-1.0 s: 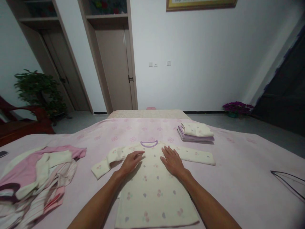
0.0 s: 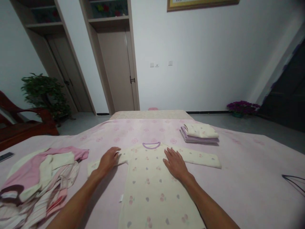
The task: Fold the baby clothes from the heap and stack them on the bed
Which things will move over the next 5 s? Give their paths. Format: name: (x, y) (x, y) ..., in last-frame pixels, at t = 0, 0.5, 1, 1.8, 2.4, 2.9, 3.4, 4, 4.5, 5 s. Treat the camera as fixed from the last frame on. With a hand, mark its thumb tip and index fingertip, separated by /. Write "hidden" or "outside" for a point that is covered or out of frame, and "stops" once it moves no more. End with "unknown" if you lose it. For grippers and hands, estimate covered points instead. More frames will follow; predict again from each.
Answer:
left hand: (117, 153)/(120, 150) (146, 154)/(144, 145) (154, 176)/(152, 164) (143, 190)/(142, 174) (119, 175)/(122, 164) (104, 166)/(108, 164) (114, 159)/(118, 155) (115, 162)/(114, 154) (125, 157)/(124, 152) (147, 154)/(143, 147)
right hand: (165, 160)/(165, 151) (165, 160)/(165, 152) (159, 168)/(160, 157) (162, 182)/(164, 167) (154, 165)/(156, 155) (155, 165)/(156, 156) (155, 165)/(156, 156) (155, 165)/(156, 156) (155, 165)/(155, 156) (159, 160)/(161, 152)

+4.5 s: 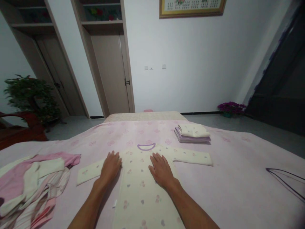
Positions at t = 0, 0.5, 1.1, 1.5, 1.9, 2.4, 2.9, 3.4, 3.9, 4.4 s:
left hand: (119, 160)/(118, 154) (142, 155)/(138, 148) stops
right hand: (150, 166)/(150, 157) (154, 161)/(156, 153) (155, 150)/(157, 143) (175, 151)/(177, 145) (204, 155)/(208, 150) (207, 159)/(209, 156) (208, 159)/(206, 153) (210, 155)/(205, 152) (213, 158)/(211, 152) (198, 158)/(199, 152)

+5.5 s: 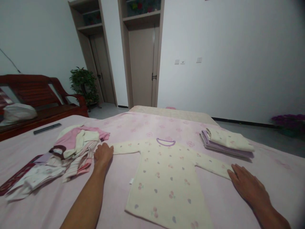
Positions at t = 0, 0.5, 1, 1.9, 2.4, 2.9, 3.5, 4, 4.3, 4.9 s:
left hand: (112, 146)/(106, 147) (114, 145)/(112, 144) (112, 141)/(111, 142) (148, 146)/(149, 142) (161, 149)/(158, 141) (160, 158)/(161, 152) (152, 215)/(156, 216) (153, 212)/(156, 215) (152, 205)/(155, 211) (146, 215)/(151, 221)
right hand: (231, 173)/(232, 166) (231, 173)/(233, 167) (231, 173)/(232, 167) (233, 172)/(233, 165) (175, 154)/(176, 146) (173, 163)/(174, 153) outside/(169, 208) outside/(174, 222) (186, 221)/(181, 220) (191, 228)/(184, 226)

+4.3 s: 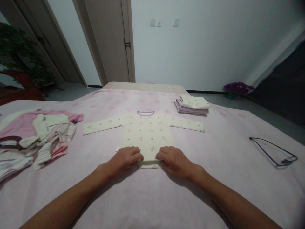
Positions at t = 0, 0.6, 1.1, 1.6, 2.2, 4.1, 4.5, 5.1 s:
left hand: (138, 158)/(140, 161) (134, 165)/(138, 167) (132, 165)/(135, 169) (140, 166)/(138, 169) (142, 170)/(146, 168) (141, 170)/(145, 171) (138, 168)/(147, 169) (135, 151)/(140, 156)
right hand: (163, 159)/(160, 160) (167, 162)/(162, 162) (169, 165)/(164, 166) (177, 167)/(169, 165) (157, 155)/(151, 155) (141, 132)/(136, 128) (157, 126)/(155, 120) (159, 135)/(162, 126)

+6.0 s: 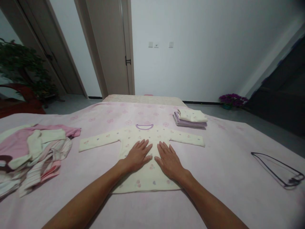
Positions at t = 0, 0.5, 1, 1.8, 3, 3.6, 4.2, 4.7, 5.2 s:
left hand: (152, 157)/(152, 145) (150, 150)/(152, 141) (141, 137)/(140, 130) unknown
right hand: (156, 157)/(158, 145) (156, 157)/(158, 145) (159, 154)/(157, 145) (152, 131)/(155, 125) (183, 135)/(185, 130) (192, 137)/(194, 131) (133, 144)/(131, 146) (143, 143)/(141, 136) (153, 125)/(151, 123)

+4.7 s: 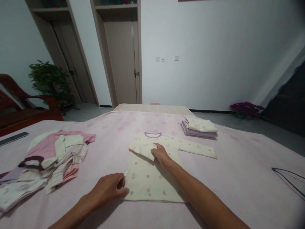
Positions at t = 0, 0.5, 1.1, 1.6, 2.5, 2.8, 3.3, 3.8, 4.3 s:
cream patterned baby shirt with purple collar: (155, 164) (159, 164) stops
left hand: (125, 189)/(121, 188) (137, 178)/(134, 179) (151, 167)/(150, 174) (147, 140)/(148, 136) (145, 140)/(145, 136) (145, 140)/(145, 135) (146, 141)/(146, 137) (148, 143)/(147, 138) (161, 159)/(158, 149)
right hand: (152, 152)/(150, 144) (162, 134)/(160, 132) (168, 136)/(163, 133) (154, 174)/(150, 174) (148, 180)/(149, 179) (147, 184)/(149, 182) (148, 182)/(148, 182) (150, 186)/(152, 188) (155, 185)/(151, 183)

